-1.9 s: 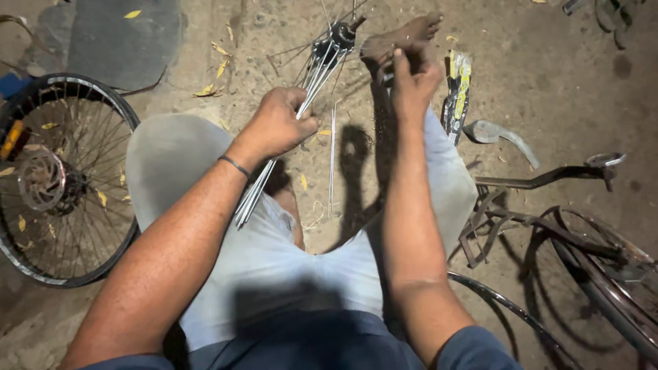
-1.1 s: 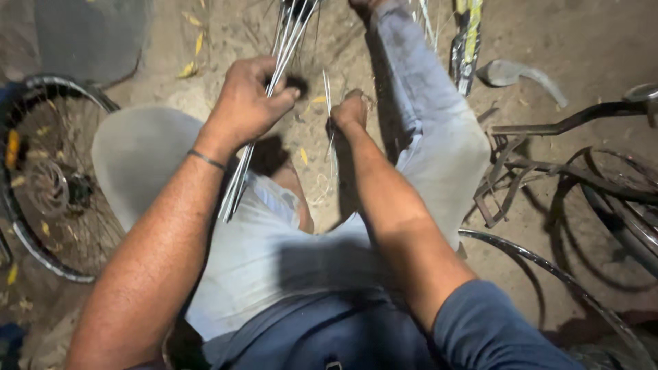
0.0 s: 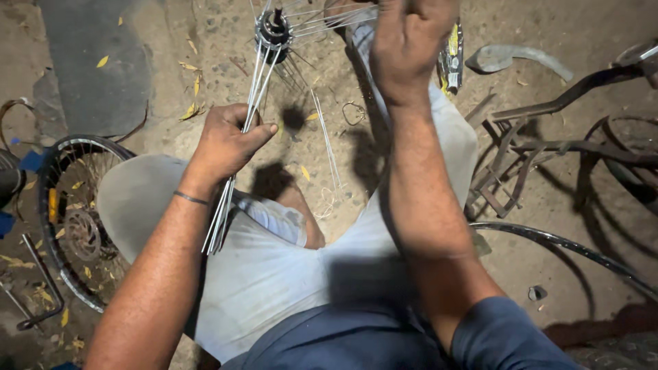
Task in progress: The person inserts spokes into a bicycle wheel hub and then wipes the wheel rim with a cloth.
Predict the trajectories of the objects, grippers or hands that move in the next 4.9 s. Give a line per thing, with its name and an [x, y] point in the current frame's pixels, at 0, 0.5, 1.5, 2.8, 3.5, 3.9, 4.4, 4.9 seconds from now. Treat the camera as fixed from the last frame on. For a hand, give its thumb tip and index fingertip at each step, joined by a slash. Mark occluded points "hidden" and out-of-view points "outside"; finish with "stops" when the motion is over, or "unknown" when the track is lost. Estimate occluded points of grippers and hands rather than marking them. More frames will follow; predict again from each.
black wheel hub with spokes: [273, 35] [278, 34] [274, 39] [287, 40] [274, 41] [270, 38] [283, 38] [254, 19]
single steel spoke: hidden hidden [323, 125] [342, 36] hidden hidden hidden hidden
left hand: [272, 129]/[253, 140] [272, 127]/[253, 139] [276, 113]/[262, 123] [275, 126]/[261, 136] [272, 126]/[255, 137] [271, 124]/[253, 135] [282, 112]/[267, 123] [280, 116]/[268, 132]
right hand: outside/[396, 3] [318, 7]/[321, 6] [329, 136]/[331, 129] outside [311, 32]/[305, 3] [324, 114]/[326, 108] [330, 136]/[329, 132] [327, 116]/[330, 111]

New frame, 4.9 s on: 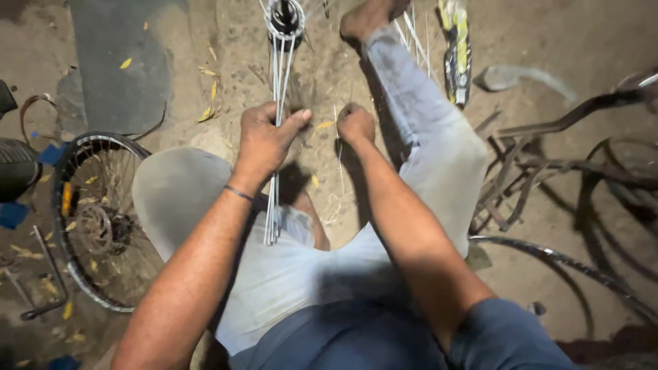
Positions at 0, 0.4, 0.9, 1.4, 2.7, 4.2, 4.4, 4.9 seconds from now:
black wheel hub with spokes: [285, 17] [275, 31] [285, 36] [298, 33] [294, 13] [318, 34] [313, 21] [298, 25]
single steel spoke: [339, 139] [407, 19] outside outside hidden hidden hidden hidden
single steel spoke: hidden [344, 157] [344, 157] [344, 157] [349, 136] outside outside [409, 15]
left hand: [303, 113]/[290, 128] [292, 115]/[281, 141] [294, 117]/[281, 147] [301, 116]/[288, 146] [298, 100]/[284, 131] [318, 100]/[308, 121] [314, 95]/[306, 115] [303, 103]/[286, 125]
right hand: [343, 117]/[345, 112] [399, 47]/[399, 43] outside outside [354, 138]/[356, 132] outside outside [437, 9]/outside

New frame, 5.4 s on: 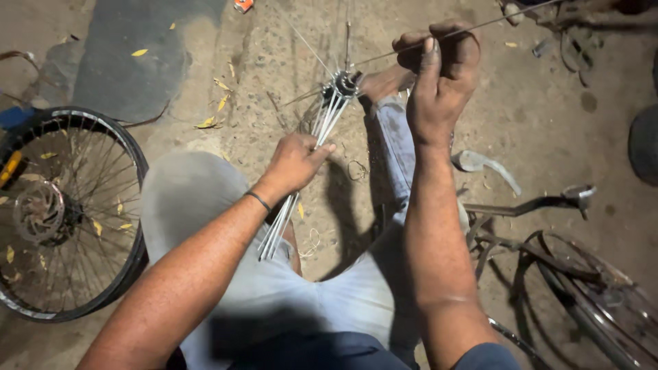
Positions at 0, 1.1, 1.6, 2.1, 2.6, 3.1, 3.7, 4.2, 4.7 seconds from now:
black wheel hub with spokes: [342, 87] [336, 90] [337, 88] [352, 96] [358, 98] [361, 97] [367, 99] [365, 96] [361, 100]
single steel spoke: [452, 34] [416, 46] hidden hidden hidden hidden hidden hidden hidden
left hand: [332, 149]/[316, 161] [333, 147]/[310, 161] [331, 147]/[312, 160] [335, 153]/[313, 165] [336, 156]/[314, 168] [338, 154]/[321, 167] [343, 159]/[336, 162] [344, 158]/[339, 157] [339, 154]/[335, 150]
right hand: [434, 44]/[437, 34] [366, 75]/[369, 52] [386, 91]/[391, 73] [347, 119]/[351, 116] [340, 119]/[342, 125] [340, 118]/[341, 119] [346, 118]/[349, 125] [346, 120]/[347, 119] [351, 123]/[339, 119]

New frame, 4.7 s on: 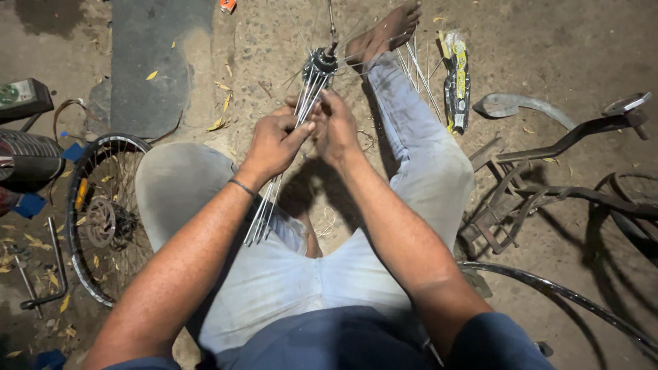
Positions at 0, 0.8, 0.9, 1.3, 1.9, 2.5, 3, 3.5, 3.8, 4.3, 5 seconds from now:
black wheel hub with spokes: [321, 65] [308, 69] [298, 67] [288, 65] [282, 60] [276, 58] [296, 52] [271, 62] [268, 41] [265, 4] [281, 82]
left hand: [310, 127]/[308, 124] [287, 111]/[286, 95] [288, 111]/[281, 89] [281, 106]/[290, 100] [275, 97]/[258, 80] [281, 95]/[283, 95] [292, 86]/[290, 73] [289, 79]/[289, 80] [288, 69]/[286, 65] [294, 33]/[294, 30] [296, 138]/[299, 128]
right hand: [318, 91]/[307, 90] [304, 115]/[306, 101] [302, 116]/[304, 101] [293, 116]/[293, 103] [285, 113]/[290, 80] [287, 111]/[291, 85] [295, 103]/[300, 68] [274, 136]/[276, 93] [307, 91]/[308, 89] [302, 104]/[295, 85] [311, 70]/[302, 83]

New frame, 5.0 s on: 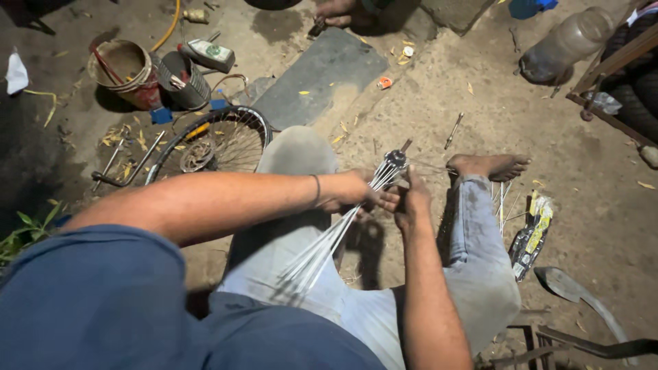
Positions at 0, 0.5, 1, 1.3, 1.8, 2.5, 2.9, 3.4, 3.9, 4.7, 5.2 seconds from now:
black wheel hub with spokes: [394, 162] [358, 185] [330, 162] [345, 147] [329, 151] [336, 158] [330, 160] [347, 146] [343, 143] [344, 149] [339, 153]
left hand: [384, 202]/[391, 197] [311, 188]/[321, 181] [310, 136]/[318, 134] [306, 126]/[311, 120] [289, 139]/[284, 126] [294, 144]/[293, 134] [247, 171]/[250, 154] [257, 125]/[254, 116] [247, 129]/[238, 119] [255, 139]/[239, 136] [244, 152]/[227, 146]
right hand: [414, 168]/[400, 173] [390, 196]/[396, 195] [351, 201]/[361, 161] [335, 187]/[354, 143] [333, 184]/[354, 160] [327, 187]/[336, 166] [343, 192]/[352, 182] [338, 182]/[345, 166] [332, 178]/[340, 160] [333, 180]/[337, 166] [334, 179]/[339, 166]

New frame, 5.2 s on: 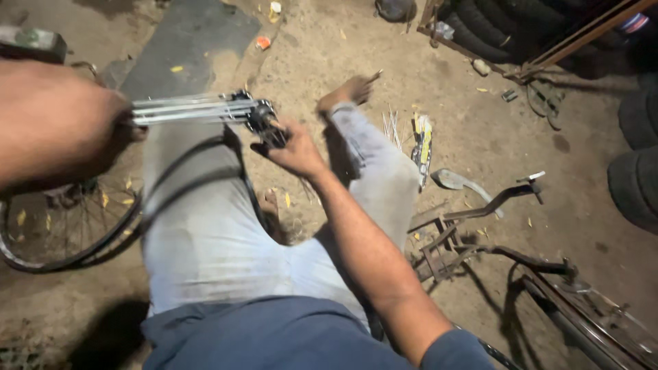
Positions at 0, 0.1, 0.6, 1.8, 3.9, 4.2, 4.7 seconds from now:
black wheel hub with spokes: [254, 113] [247, 103] [289, 120] [310, 159] [313, 106] [318, 108] [318, 115]
left hand: [133, 140]/[107, 138] [125, 149]/[100, 141] [142, 120]/[129, 113] [187, 143]/[180, 148] [312, 156]/[307, 154] [316, 161]/[312, 170] [302, 137]/[301, 139]
right hand: [259, 144]/[260, 128] [259, 146]/[260, 133] [349, 158]/[334, 137] [387, 202]/[381, 202] unknown

